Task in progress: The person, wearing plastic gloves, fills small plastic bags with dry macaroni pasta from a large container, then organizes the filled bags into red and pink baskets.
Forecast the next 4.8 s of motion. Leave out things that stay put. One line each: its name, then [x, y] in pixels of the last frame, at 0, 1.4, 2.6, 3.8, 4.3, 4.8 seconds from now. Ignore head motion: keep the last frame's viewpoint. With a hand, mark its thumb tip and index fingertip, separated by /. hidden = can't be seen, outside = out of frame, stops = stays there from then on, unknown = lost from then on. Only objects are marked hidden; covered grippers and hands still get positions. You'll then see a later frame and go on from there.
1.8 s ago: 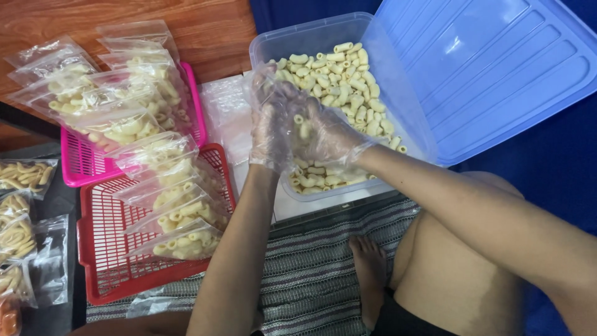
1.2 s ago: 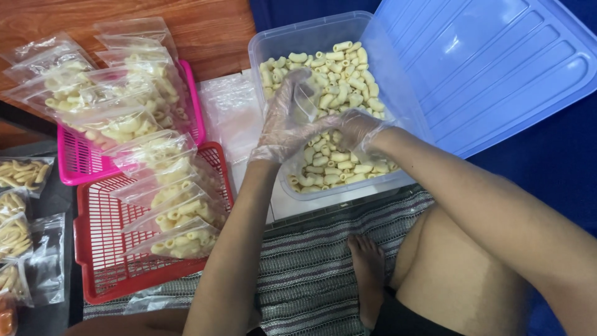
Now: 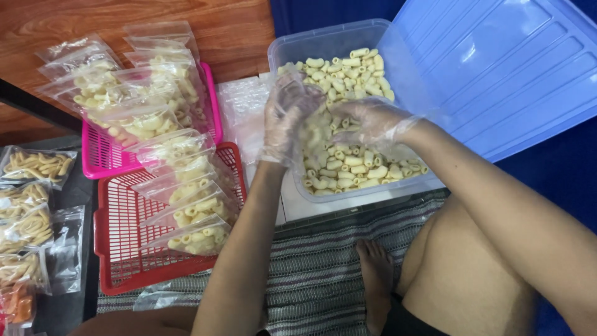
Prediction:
small clear zip bag: [310, 126] [308, 105] [316, 119] [314, 122] [315, 124] [318, 120]
pinch of macaroni pieces: hidden hidden hidden hidden [350, 96] [326, 92]
left hand: [316, 94]/[301, 74] [333, 96]/[314, 51] [343, 105]/[332, 79] [345, 105]/[334, 75] [346, 105]/[333, 74] [356, 109]/[339, 78]
right hand: [334, 138]/[333, 115] [353, 157]/[345, 134] [352, 62]/[353, 56] [335, 160]/[329, 137] [346, 117]/[348, 114] [329, 79]/[315, 68]

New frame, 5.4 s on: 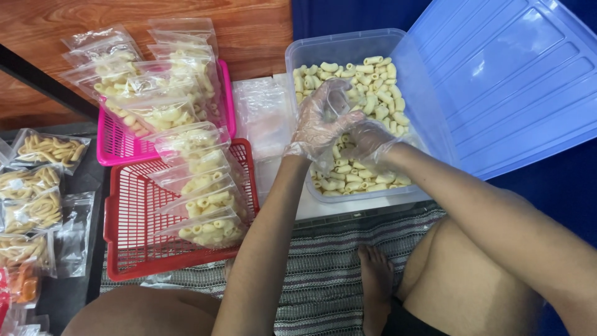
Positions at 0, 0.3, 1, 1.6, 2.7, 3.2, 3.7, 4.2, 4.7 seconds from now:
small clear zip bag: [331, 126] [329, 124] [326, 118] [333, 124] [350, 107] [344, 106] [343, 108] [339, 109] [335, 107]
left hand: [367, 111]/[351, 80] [365, 111]/[351, 79] [336, 95]/[339, 76] [319, 82]/[342, 82] [355, 100]/[347, 97] [340, 96]/[342, 92] [343, 96]/[338, 86] [343, 93]/[340, 85] [336, 88]/[336, 84]
right hand: [344, 160]/[356, 144] [347, 158]/[356, 143] [375, 64]/[376, 59] [338, 107]/[349, 62] [350, 87]/[354, 74] [341, 103]/[345, 98] [327, 125]/[326, 122] [331, 119]/[332, 109] [328, 118]/[328, 109]

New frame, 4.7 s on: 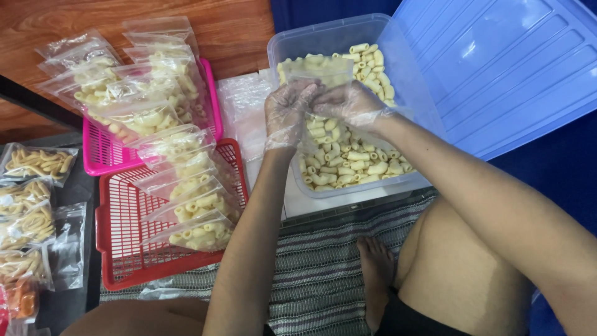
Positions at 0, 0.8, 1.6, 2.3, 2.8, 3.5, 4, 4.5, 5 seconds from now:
small clear zip bag: [320, 99] [325, 105] [328, 103] [327, 103] [322, 104] [326, 102] [327, 102] [335, 100] [331, 108]
left hand: [318, 80]/[318, 76] [309, 83]/[341, 85] [358, 106]/[330, 63] [358, 110]/[323, 62] [347, 95]/[322, 65] [352, 98]/[317, 59] [356, 101]/[311, 58] [366, 111]/[323, 61] [361, 112]/[333, 71]
right hand: [313, 111]/[314, 101] [325, 143]/[327, 132] [341, 136]/[337, 133] [358, 56]/[361, 42] [339, 134]/[339, 123] [321, 188]/[318, 140] [359, 147]/[350, 116] [339, 113]/[336, 115] [347, 68]/[351, 53]

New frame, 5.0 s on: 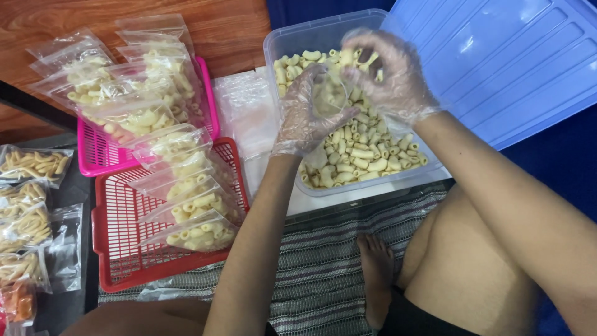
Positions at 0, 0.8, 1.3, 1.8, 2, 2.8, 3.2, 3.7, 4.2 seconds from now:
small clear zip bag: [327, 106] [335, 107] [330, 102] [330, 103] [340, 79] [330, 90] [328, 88] [323, 89] [312, 97]
left hand: [359, 110]/[330, 69] [327, 97]/[325, 86] [327, 95]/[320, 84] [324, 88]/[312, 72] [338, 107]/[327, 84] [323, 98]/[320, 89] [324, 96]/[322, 94] [321, 92]/[316, 82] [346, 99]/[305, 53]
right hand: [343, 65]/[347, 50] [332, 87]/[337, 63] [324, 81]/[329, 72] [322, 91]/[327, 90] [330, 76]/[334, 73] [324, 92]/[326, 91] [321, 86]/[324, 95] [322, 93]/[322, 93] [314, 142]/[306, 126]

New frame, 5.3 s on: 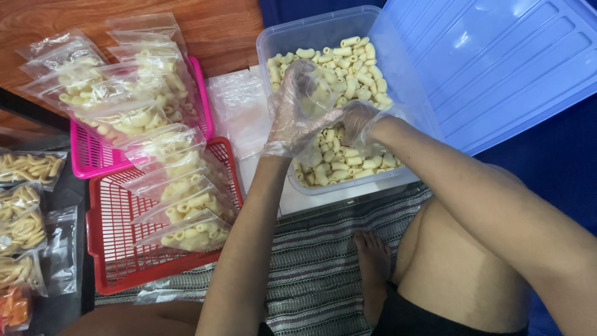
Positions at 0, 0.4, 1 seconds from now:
left hand: [350, 111]/[317, 60] [350, 108]/[326, 64] [353, 111]/[329, 69]
right hand: [346, 146]/[352, 134] [344, 136]/[342, 130] [357, 63]/[356, 52]

